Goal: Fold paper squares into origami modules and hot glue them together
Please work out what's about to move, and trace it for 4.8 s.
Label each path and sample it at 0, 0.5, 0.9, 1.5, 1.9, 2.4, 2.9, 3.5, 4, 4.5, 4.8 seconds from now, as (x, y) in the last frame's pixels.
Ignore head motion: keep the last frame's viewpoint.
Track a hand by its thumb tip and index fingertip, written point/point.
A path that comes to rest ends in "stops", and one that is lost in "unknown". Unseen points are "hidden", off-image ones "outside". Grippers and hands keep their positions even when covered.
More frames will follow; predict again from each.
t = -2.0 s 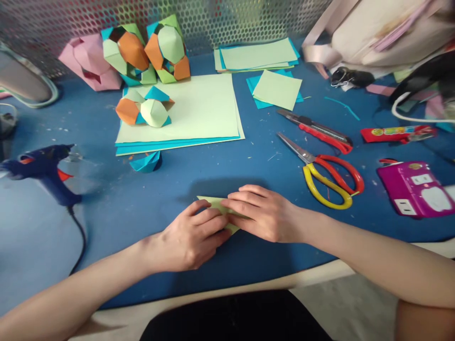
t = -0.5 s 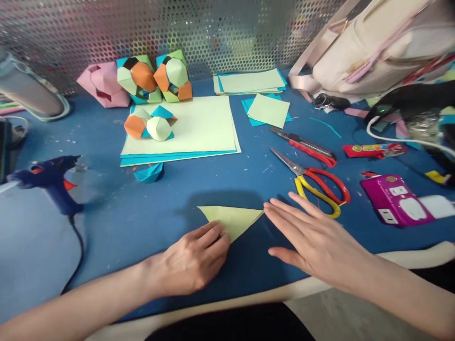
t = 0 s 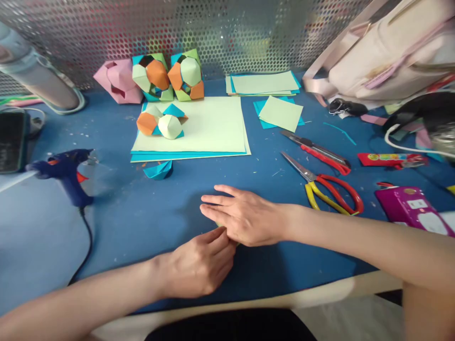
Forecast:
light green paper square: (234, 223) (227, 223) (235, 221) (227, 222) (227, 219) (235, 221) (240, 225) (236, 215) (237, 208) (236, 217) (239, 221)
left hand: (230, 265)/(232, 258) (231, 266)/(231, 256) (230, 266)/(233, 253) (231, 266)/(234, 254) (229, 264)/(233, 254) (215, 224)/(230, 209) (221, 221)/(227, 209) (216, 207)/(215, 199) (211, 202)/(213, 205) (206, 200)/(211, 201) (217, 221)/(234, 217)
right hand: (224, 225)/(205, 212) (229, 222)/(211, 212) (263, 237)/(246, 217) (235, 248)/(217, 216) (251, 275)/(227, 225) (246, 230)/(234, 208) (247, 206)/(239, 199) (254, 212)/(243, 178) (250, 209)/(246, 171) (251, 205)/(242, 206) (252, 209)/(240, 210)

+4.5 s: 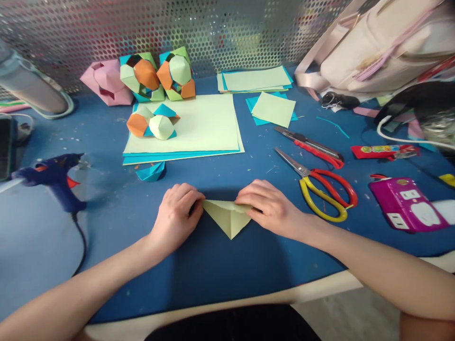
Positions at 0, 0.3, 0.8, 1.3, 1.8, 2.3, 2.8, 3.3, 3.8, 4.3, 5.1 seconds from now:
left hand: (200, 200)/(205, 201) (211, 221)/(228, 216) (216, 225)/(226, 220) (212, 220)/(223, 213) (206, 217)/(217, 210) (199, 210)/(215, 194) (204, 206)/(202, 180) (214, 220)/(208, 179) (217, 219)/(215, 184) (213, 215)/(218, 191) (190, 189)/(198, 188)
right hand: (245, 203)/(236, 205) (245, 208)/(234, 208) (246, 209)/(233, 208) (250, 208)/(237, 204) (258, 211)/(253, 209) (249, 215)/(246, 203) (255, 201)/(255, 211) (249, 203)/(256, 214) (247, 200)/(248, 207) (259, 185)/(251, 197) (250, 192)/(259, 203)

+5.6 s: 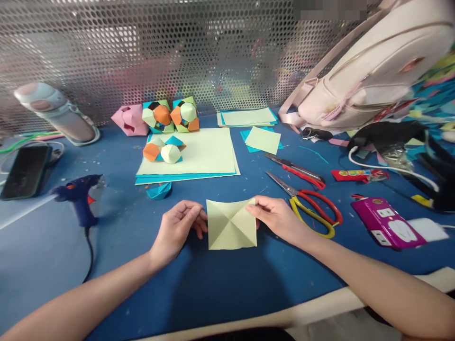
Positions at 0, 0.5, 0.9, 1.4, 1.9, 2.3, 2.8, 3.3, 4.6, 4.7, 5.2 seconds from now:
light green paper square: (232, 224) (231, 222) (217, 225) (204, 214) (206, 215) (205, 218) (202, 221) (203, 217) (204, 231) stops
left hand: (200, 207)/(203, 214) (203, 214)/(196, 227) (197, 216)/(203, 202) (201, 224)/(204, 198) (201, 218)/(207, 202) (201, 219)/(207, 203) (195, 218)/(201, 203) (182, 209)/(196, 200) (195, 221)/(202, 210) (197, 224)/(203, 210) (204, 236)/(207, 211)
right hand: (245, 209)/(251, 218) (245, 207)/(252, 218) (230, 206)/(239, 214) (212, 205)/(215, 205) (215, 204)/(216, 202) (217, 207)/(218, 208) (217, 208)/(222, 216) (219, 211)/(228, 209) (214, 222)/(217, 218) stops

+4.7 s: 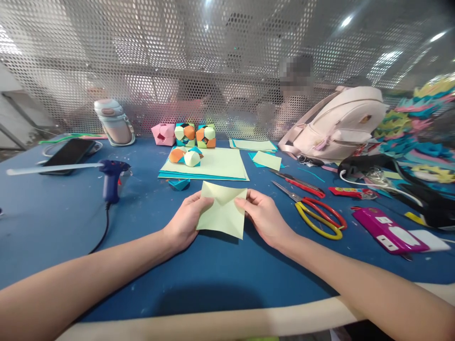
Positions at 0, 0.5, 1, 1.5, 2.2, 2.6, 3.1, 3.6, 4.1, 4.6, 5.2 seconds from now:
light green paper square: (223, 209) (223, 210) (224, 211) (225, 212) (232, 220) (232, 225) (232, 225) (232, 223) (228, 230) (226, 228) (226, 232)
left hand: (217, 200)/(223, 192) (224, 210)/(225, 195) (225, 212)/(226, 195) (221, 204)/(226, 195) (229, 211)/(234, 212) (230, 211)/(229, 221) (230, 212)/(227, 222) (229, 214)/(228, 220) (228, 212)/(225, 222) (226, 213)/(221, 220) (223, 215)/(225, 218)
right hand: (234, 199)/(234, 200) (234, 200)/(235, 202) (235, 199)/(235, 200) (234, 197)/(239, 199) (232, 203)/(236, 206) (232, 205)/(234, 210) (233, 209)/(233, 210) (236, 207)/(236, 212) (231, 214)/(232, 216) (230, 217)/(228, 217) (235, 217)/(230, 219)

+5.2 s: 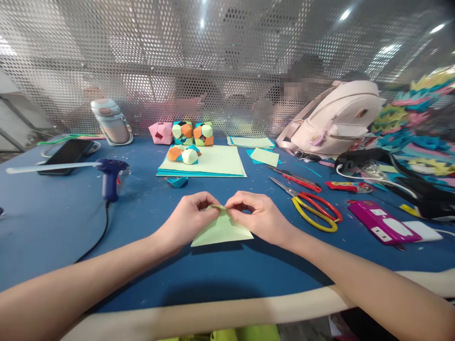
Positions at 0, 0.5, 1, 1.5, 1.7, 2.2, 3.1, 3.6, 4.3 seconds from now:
left hand: (220, 210)/(221, 213) (217, 213)/(223, 216) (225, 209)/(226, 208) stops

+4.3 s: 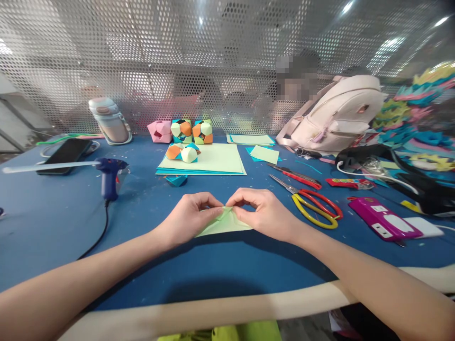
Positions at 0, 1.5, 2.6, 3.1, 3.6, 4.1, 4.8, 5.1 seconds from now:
light green paper square: (225, 221) (223, 226) (224, 233) (223, 232) (222, 213) (225, 214) (223, 219) (225, 219)
left hand: (226, 210)/(223, 214) (221, 211)/(224, 217) (220, 220)/(218, 226) (217, 217)/(217, 221) (217, 208)/(213, 208) (220, 211)/(214, 208) (220, 214)/(218, 215) (221, 214)/(224, 215)
right hand: (235, 209)/(229, 212) (226, 213)/(228, 214) (228, 217)/(226, 224) (228, 216)/(224, 215) (231, 206)/(224, 190) (232, 201)/(230, 206) (230, 214)/(215, 211) (230, 213)/(217, 209)

